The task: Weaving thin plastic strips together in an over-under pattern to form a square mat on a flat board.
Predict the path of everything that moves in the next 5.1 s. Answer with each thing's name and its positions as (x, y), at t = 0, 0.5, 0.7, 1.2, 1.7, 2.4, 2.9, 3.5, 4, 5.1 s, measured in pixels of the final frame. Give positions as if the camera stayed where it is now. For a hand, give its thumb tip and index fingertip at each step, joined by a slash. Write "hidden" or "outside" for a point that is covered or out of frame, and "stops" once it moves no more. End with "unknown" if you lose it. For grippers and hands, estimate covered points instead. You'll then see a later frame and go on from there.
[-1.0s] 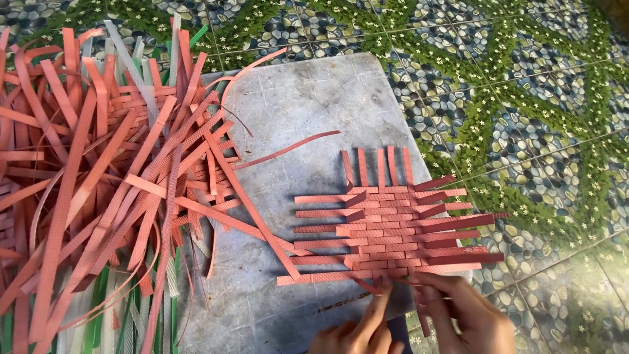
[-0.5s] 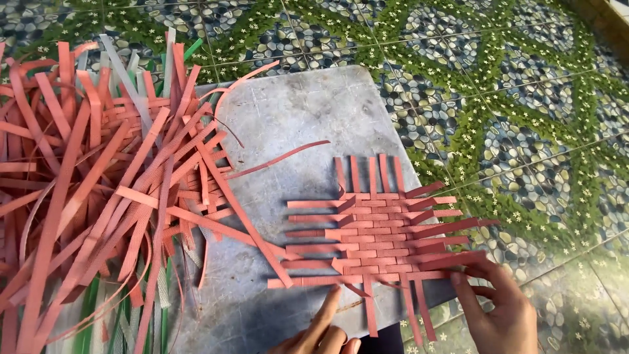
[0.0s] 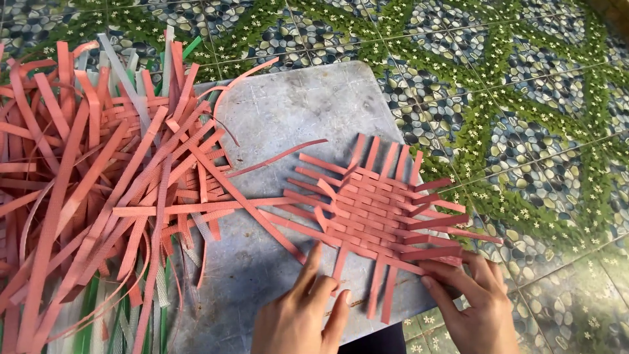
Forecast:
pink woven strip mat: (370, 213) (347, 205) (348, 204) (346, 203) (345, 205) (345, 203) (344, 202) (347, 204) (346, 203) (342, 198)
left hand: (345, 294)/(329, 303) (354, 314)/(350, 288) (354, 318)/(355, 286) (373, 287)/(354, 287) (379, 263)/(355, 287) (361, 286)/(361, 269) (360, 287)/(365, 255) (377, 286)/(373, 244) (380, 284)/(378, 255) (386, 285)/(384, 276)
right hand: (429, 278)/(427, 264) (402, 269)/(406, 254) (385, 278)/(382, 263) (391, 272)/(379, 251) (380, 267)/(380, 257) (383, 260)/(386, 267) (381, 253)/(383, 260) (380, 252)/(383, 268) (389, 260)/(378, 254) (412, 239)/(408, 220)

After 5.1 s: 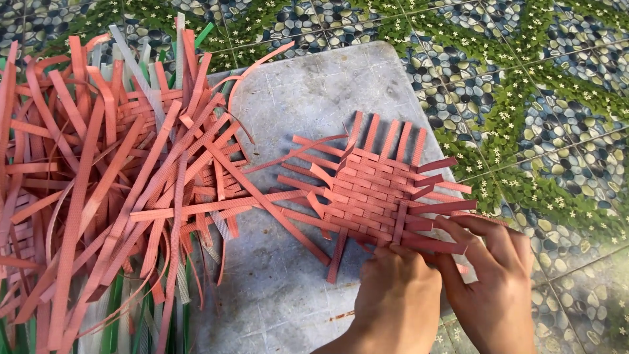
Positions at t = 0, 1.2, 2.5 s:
left hand: (414, 291)/(412, 281) (404, 316)/(397, 279) (394, 322)/(389, 275)
right hand: (445, 245)/(441, 225) (436, 253)/(427, 249) (401, 271)/(400, 275)

